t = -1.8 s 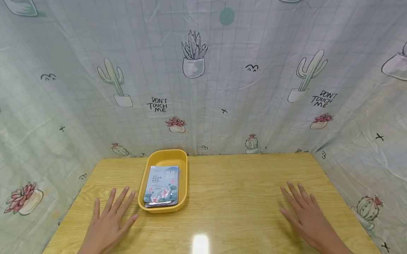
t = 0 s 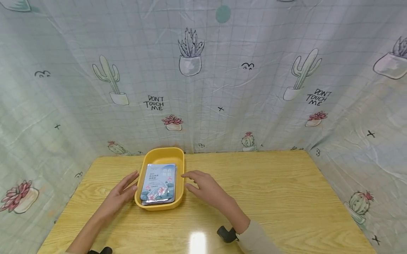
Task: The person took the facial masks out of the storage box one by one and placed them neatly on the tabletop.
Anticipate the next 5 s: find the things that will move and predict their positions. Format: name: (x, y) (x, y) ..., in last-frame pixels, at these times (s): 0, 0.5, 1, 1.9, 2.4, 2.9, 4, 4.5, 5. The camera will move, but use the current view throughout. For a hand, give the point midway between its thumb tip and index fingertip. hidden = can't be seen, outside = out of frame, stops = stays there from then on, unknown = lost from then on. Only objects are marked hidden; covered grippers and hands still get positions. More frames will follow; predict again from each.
blue floral facial mask packet: (159, 182) (159, 182) (159, 182) (159, 182) (160, 176) (160, 170) (159, 172) (159, 170) (167, 157)
right hand: (181, 181) (164, 172) (159, 167) (160, 170) (159, 164) (158, 156) (162, 156) (164, 158) (173, 146)

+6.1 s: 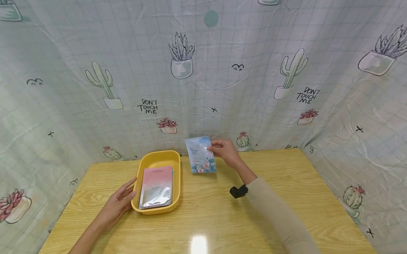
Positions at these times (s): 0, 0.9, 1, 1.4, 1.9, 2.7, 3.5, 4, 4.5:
blue floral facial mask packet: (201, 155) (200, 170) stops
right hand: (206, 147) (207, 161) (207, 162) (208, 163) (209, 158) (163, 159) (157, 172) (156, 167) (154, 158)

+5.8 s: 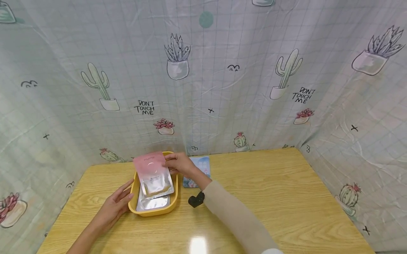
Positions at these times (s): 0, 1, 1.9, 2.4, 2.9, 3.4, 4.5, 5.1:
pink and silver facial mask packet: (154, 175) (165, 159) (186, 155) (197, 155) (204, 155) (214, 157) (223, 167) (224, 169)
right hand: (159, 162) (172, 147) (194, 144) (204, 144) (210, 144) (219, 145) (228, 153) (230, 160)

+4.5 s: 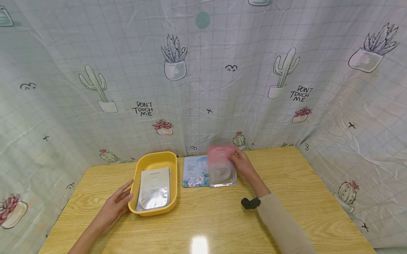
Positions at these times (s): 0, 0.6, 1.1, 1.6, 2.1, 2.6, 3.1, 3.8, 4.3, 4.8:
cream and silver facial mask packet: (154, 188) (154, 188) (154, 188) (154, 188) (154, 188) (154, 188) (154, 188) (154, 188) (150, 179) (150, 172)
right hand: (228, 153) (229, 159) (231, 159) (230, 153) (193, 152) (154, 162) (151, 170) (152, 174) (148, 161) (148, 157)

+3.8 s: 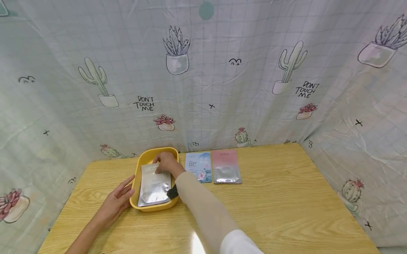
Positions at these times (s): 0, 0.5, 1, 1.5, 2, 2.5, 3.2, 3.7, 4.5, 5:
cream and silver facial mask packet: (155, 183) (151, 174) (151, 168) (149, 173) (150, 182) (152, 172) (168, 156) (176, 153) (192, 151) (203, 152)
right hand: (153, 169) (149, 156) (150, 152) (149, 162) (148, 177) (152, 167) (170, 152) (178, 148) (195, 147) (205, 148)

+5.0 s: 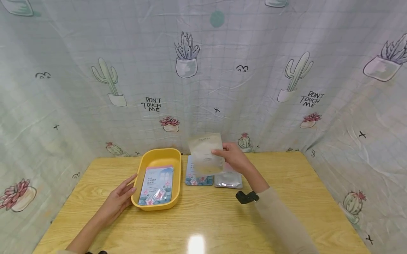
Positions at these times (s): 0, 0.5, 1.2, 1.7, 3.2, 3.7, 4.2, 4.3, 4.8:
cream and silver facial mask packet: (207, 155) (216, 153) (234, 156) (246, 159) (260, 169) (258, 171) (256, 172) stops
right hand: (209, 151) (220, 150) (238, 155) (249, 156) (263, 166) (267, 165) (265, 167) (264, 167) (255, 160)

